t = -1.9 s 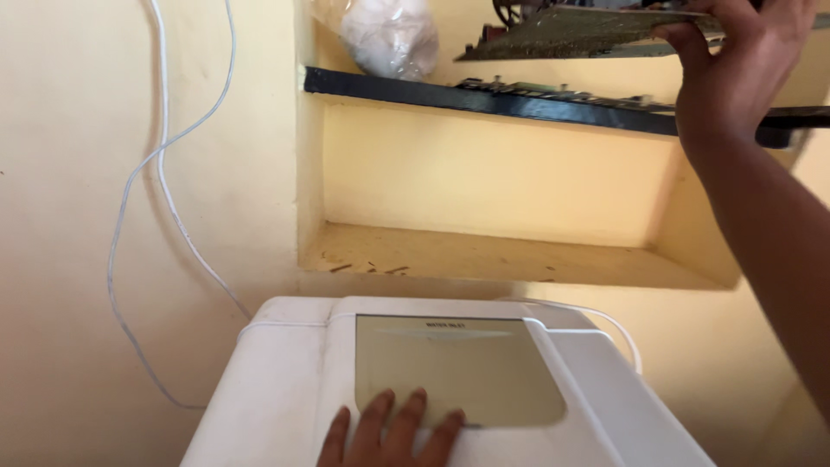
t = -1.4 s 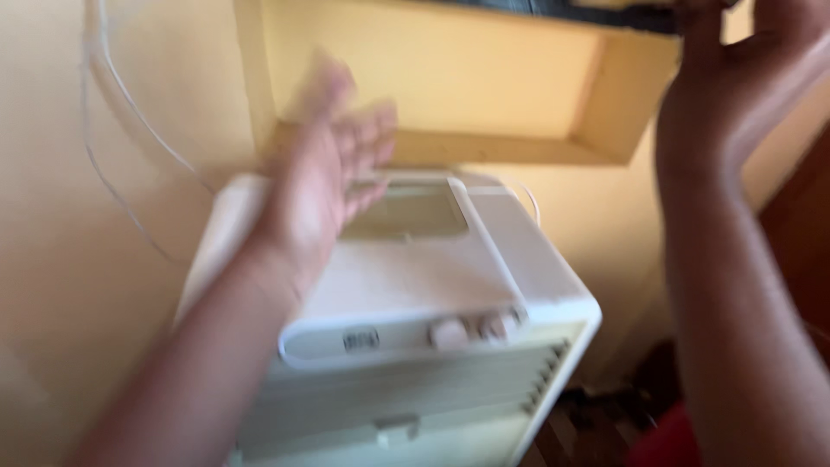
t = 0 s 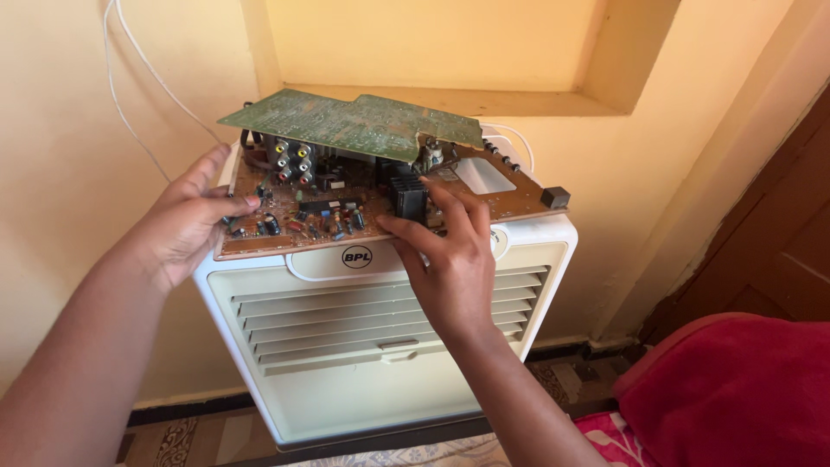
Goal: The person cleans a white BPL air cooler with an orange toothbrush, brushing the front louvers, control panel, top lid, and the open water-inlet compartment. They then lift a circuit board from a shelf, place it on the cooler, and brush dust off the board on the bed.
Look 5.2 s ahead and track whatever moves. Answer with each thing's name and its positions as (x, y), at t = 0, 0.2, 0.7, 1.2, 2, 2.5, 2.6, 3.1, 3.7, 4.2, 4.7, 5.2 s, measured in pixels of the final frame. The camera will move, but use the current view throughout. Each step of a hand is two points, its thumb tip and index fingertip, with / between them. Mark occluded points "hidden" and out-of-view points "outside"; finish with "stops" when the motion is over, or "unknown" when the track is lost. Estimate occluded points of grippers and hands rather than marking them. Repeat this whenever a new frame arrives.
large brown circuit board: (383, 201) (379, 203) (376, 212) (383, 206) (379, 208) (382, 202) (384, 205) (382, 222) (375, 218) (386, 203) (386, 194) (387, 189)
green circuit board: (353, 125) (353, 125) (345, 130) (352, 123) (366, 125) (505, 24) (514, 41) (483, 80) (463, 107) (460, 95) stops
left hand: (250, 207)/(224, 152) (248, 200)/(251, 167) (249, 194)/(253, 188) (261, 189)/(263, 185) (271, 212)/(252, 191) (298, 213)/(247, 180) (294, 222)/(239, 173) (287, 259)/(225, 204) (269, 257)/(216, 185) (298, 219)/(245, 207) (238, 181)/(233, 185) (264, 177)/(262, 183)
right hand: (394, 238)/(385, 218) (386, 247)/(387, 227) (415, 157)/(428, 115) (435, 165)/(450, 122) (484, 106)/(493, 83) (607, 42)/(598, 33) (613, 60)/(607, 49) (546, 70)/(558, 50) (514, 105)/(519, 103) (489, 127)/(483, 93) (473, 158)/(486, 131) (511, 176)/(514, 161)

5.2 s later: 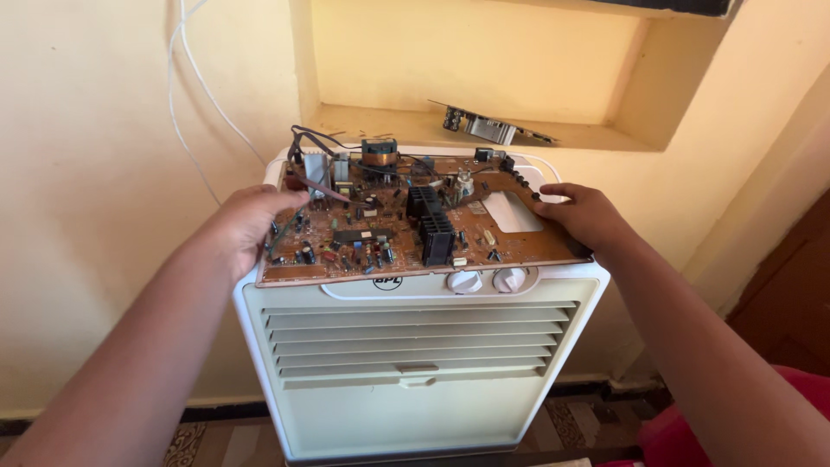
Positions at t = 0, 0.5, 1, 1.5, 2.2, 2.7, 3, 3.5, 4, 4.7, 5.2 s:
large brown circuit board: (418, 214) (396, 216) (417, 221) (442, 173) (432, 334) outside outside outside outside outside outside
left hand: (304, 197)/(301, 202) (287, 206)/(283, 198) (310, 212)/(299, 193) (302, 167)/(276, 120) (242, 364)/(196, 266) outside/(234, 427) outside outside outside outside outside
right hand: (540, 208)/(543, 193) (532, 214)/(527, 200) (551, 218)/(547, 208) (609, 185)/(603, 165) (649, 352)/(636, 322) outside/(561, 445) outside outside outside outside outside

